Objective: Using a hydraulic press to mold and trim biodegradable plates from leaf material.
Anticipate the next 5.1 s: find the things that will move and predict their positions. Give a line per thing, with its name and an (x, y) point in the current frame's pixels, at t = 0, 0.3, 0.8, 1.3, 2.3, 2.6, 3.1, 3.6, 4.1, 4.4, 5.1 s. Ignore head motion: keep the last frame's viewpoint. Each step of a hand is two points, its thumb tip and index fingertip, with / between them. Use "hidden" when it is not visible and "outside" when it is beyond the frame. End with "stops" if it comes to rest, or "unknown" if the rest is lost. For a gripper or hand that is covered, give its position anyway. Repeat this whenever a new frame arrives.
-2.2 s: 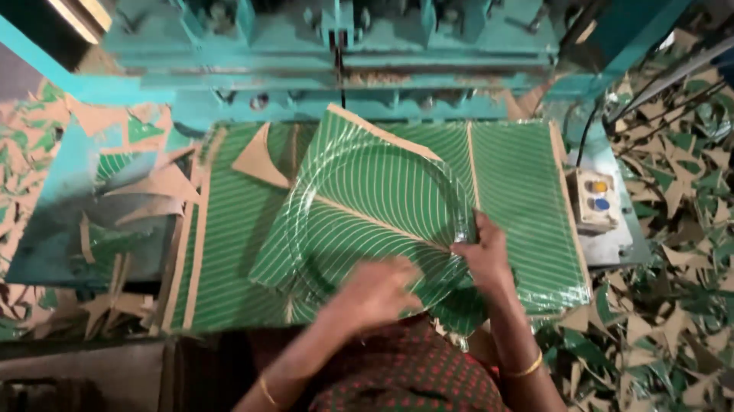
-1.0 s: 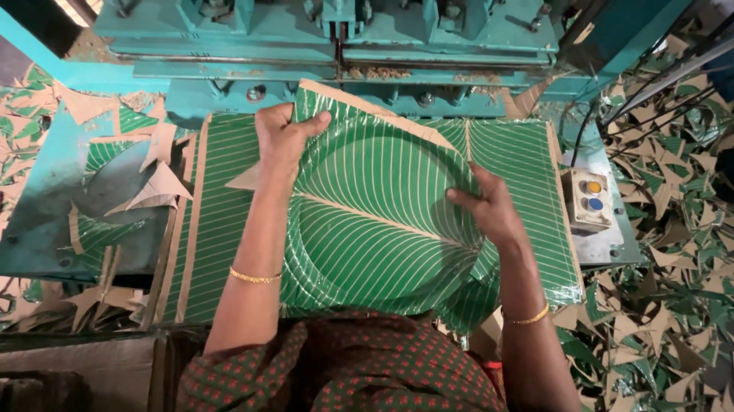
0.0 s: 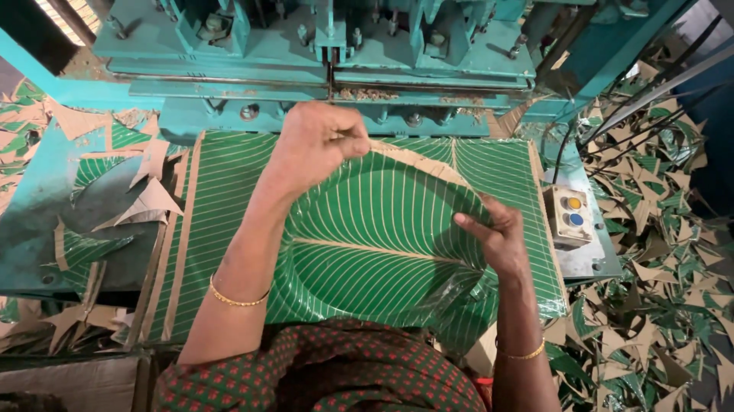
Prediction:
green leaf-print plate: (384, 243) (383, 233) (431, 223) (436, 219) (431, 225) (433, 224) (430, 226) (429, 232) (429, 236) (429, 237) (436, 239)
green corner offcut: hidden hidden hidden hidden hidden hidden (335, 240) (328, 251) (322, 260) (327, 264) (344, 259)
left hand: (364, 146)/(362, 143) (358, 112)/(351, 103) (341, 245)/(320, 217) (328, 236)/(329, 223) (337, 246)/(336, 252) (344, 239)/(348, 220) (350, 233)/(339, 227) (345, 233)/(332, 226) (340, 228)/(332, 226) (351, 216)/(339, 219) (358, 221)/(339, 220)
right hand: (457, 217)/(460, 195) (460, 211)/(465, 200) (502, 209)/(516, 197) (513, 221)/(525, 223) (386, 281)/(401, 214) (389, 288)/(399, 216) (395, 299)/(396, 223) (403, 306)/(394, 227) (416, 310)/(392, 229) (416, 308)/(392, 229) (397, 294)/(389, 222)

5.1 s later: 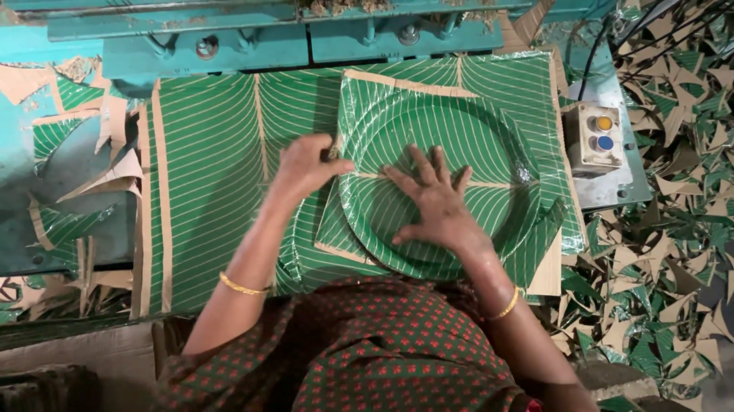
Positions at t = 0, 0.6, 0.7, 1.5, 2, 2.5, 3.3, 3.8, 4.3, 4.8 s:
green leaf-print plate: (439, 183) (442, 187) (444, 187) (436, 192) (432, 193) (438, 193) (435, 194) (434, 194) (426, 186) (478, 189)
green corner offcut: (292, 252) (292, 252) (292, 252) (292, 252) (292, 252) (292, 252) (292, 252) (292, 252) (292, 252) (262, 222)
left hand: (350, 169)/(328, 170) (347, 167)/(345, 166) (353, 165)/(334, 171) (374, 125)/(374, 105) (377, 114)/(374, 108) (364, 136)/(369, 118) (351, 126)/(357, 103) (341, 133)/(351, 125) (319, 115)/(306, 69) (227, 213)/(227, 178)
right hand: (398, 248)/(384, 168) (401, 253)/(385, 170) (403, 256)/(386, 172) (418, 268)/(385, 186) (397, 224)/(391, 141) (400, 229)/(392, 145) (399, 231)/(392, 147) (397, 233)/(391, 150) (462, 190)/(497, 124) (565, 188)/(582, 170)

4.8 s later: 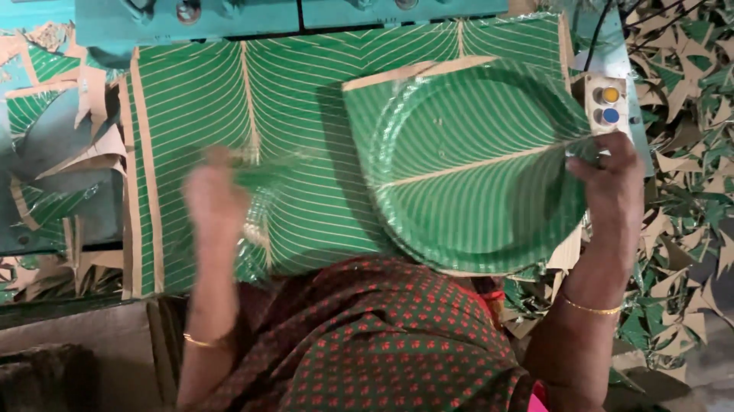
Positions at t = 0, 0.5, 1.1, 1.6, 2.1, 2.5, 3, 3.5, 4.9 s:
green leaf-print plate: (479, 166) (498, 159) (518, 140) (461, 241) hidden hidden hidden (442, 164) (300, 168)
green leaf-print plate: hidden (400, 223) (285, 105) (393, 128) (419, 168) (422, 162) (434, 150) (652, 103) hidden
green corner offcut: (255, 200) (158, 198) stops
left hand: (220, 191)/(218, 155) (398, 166)/(395, 143) (184, 99)/(158, 52) (266, 115)/(258, 66) (330, 42)/(329, 32) (320, 77)/(324, 37) (315, 69)/(334, 66) (358, 157)/(324, 137) unknown
right hand: (570, 165)/(589, 145) (579, 174)/(589, 151) (601, 164)/(607, 163) (501, 162)/(511, 113) (520, 152)/(521, 147) (521, 145)/(520, 145) (526, 138)/(532, 125) (687, 166)/(687, 161) unknown

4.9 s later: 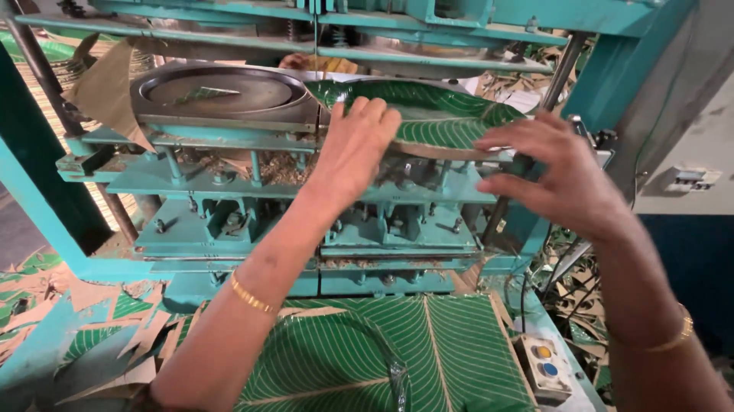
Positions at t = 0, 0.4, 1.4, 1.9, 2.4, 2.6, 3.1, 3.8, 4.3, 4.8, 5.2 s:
green leaf-print plate: (327, 378) (327, 378) (327, 378) (327, 378) (328, 376) (329, 375) (381, 381) (381, 372) (252, 262) (126, 202) (147, 140)
green leaf-print plate: (424, 114) (406, 105) (401, 99) (400, 98) (421, 103) stops
large brown triangular offcut: (109, 92) (109, 92) (109, 92) (109, 92) (109, 92) (109, 92) (109, 92) (112, 215) (119, 298) (127, 389) (127, 389)
left hand: (368, 148)/(387, 130) (359, 270)/(354, 231) unknown
right hand: (480, 185)/(477, 154) (457, 129)/(446, 120) (441, 128)/(442, 118) (436, 126)/(437, 118) (437, 238)/(451, 205) (438, 292)/(441, 279) (431, 398)/(418, 350) (468, 367)/(473, 321) (353, 286)/(390, 229) (330, 304)/(356, 219) (377, 353)/(386, 288)

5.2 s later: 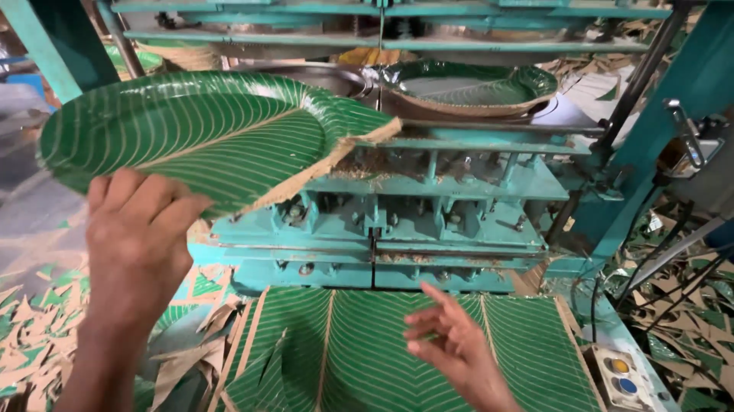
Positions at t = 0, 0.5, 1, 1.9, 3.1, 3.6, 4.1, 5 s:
green leaf-print plate: (201, 140) (260, 96) (263, 89) (286, 83) (283, 89) stops
green leaf-print plate: (468, 88) (468, 88) (464, 90) (470, 86) (464, 95) (458, 93) (455, 87) (448, 89)
left hand: (183, 209)/(204, 199) (222, 122)/(230, 123) (297, 110)/(309, 101) (320, 101)/(324, 101) (311, 117)/(283, 99) (331, 285)/(321, 259) (353, 389)/(338, 347) (354, 389)/(339, 349)
right hand: (412, 348)/(423, 284) (486, 315)/(493, 268) (502, 137)/(515, 97) (487, 112)/(489, 104) (494, 139)/(513, 95) (538, 158)/(566, 125) (510, 110)/(507, 101) (503, 108)/(500, 104)

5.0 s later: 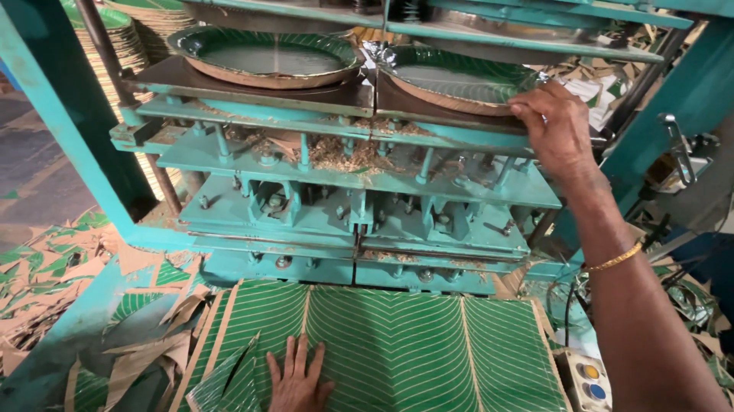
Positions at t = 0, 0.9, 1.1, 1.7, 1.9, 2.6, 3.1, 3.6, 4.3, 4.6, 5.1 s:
green leaf-print plate: (267, 57) (267, 57) (267, 57) (267, 57) (284, 61) (277, 61) (258, 58) (240, 55) hidden hidden hidden
green leaf-print plate: (461, 80) (463, 91) (484, 95) (484, 95) (484, 95) (484, 95) (484, 95) (484, 95) (484, 95) hidden hidden
left hand: (333, 386)/(319, 345) (334, 388)/(320, 350) (333, 381)/(320, 344) (242, 136)/(190, 75) (217, 77)/(201, 12) (223, 103)/(208, 63) (309, 365)/(302, 328) (305, 386)/(292, 347) (308, 386)/(293, 350) (305, 387)/(291, 351) (305, 396)/(291, 354)
right hand: (516, 107)/(514, 102) (517, 127)/(524, 102) (535, 207)/(548, 191) (586, 410)/(606, 383) (579, 410)/(592, 384) (571, 393)/(593, 374) (570, 382)/(592, 366) (567, 403)/(588, 375) (571, 402)/(569, 382) (563, 393)/(584, 369) (580, 410)/(588, 379)

